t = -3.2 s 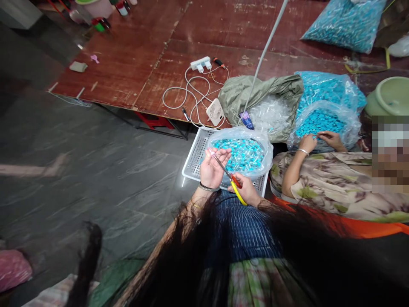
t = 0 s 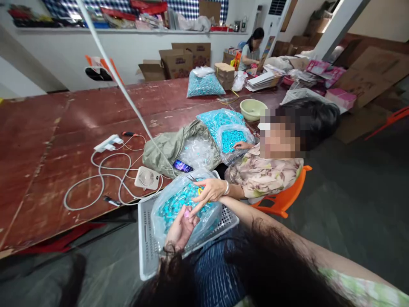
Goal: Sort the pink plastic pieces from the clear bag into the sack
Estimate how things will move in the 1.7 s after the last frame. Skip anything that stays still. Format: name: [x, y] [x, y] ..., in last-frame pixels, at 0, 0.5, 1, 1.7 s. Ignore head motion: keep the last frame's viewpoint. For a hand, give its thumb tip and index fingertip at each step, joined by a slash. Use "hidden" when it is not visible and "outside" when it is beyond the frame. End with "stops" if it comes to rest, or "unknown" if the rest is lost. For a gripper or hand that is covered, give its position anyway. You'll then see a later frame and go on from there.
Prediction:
scissors with red and yellow handles: [197, 184] [196, 185] [197, 202] [198, 227]
small pink plastic piece: [187, 214] [184, 219] [180, 236] [174, 232]
left hand: [187, 205]/[188, 211] [182, 212]/[185, 216] [174, 235]/[179, 235] [170, 228]/[176, 232]

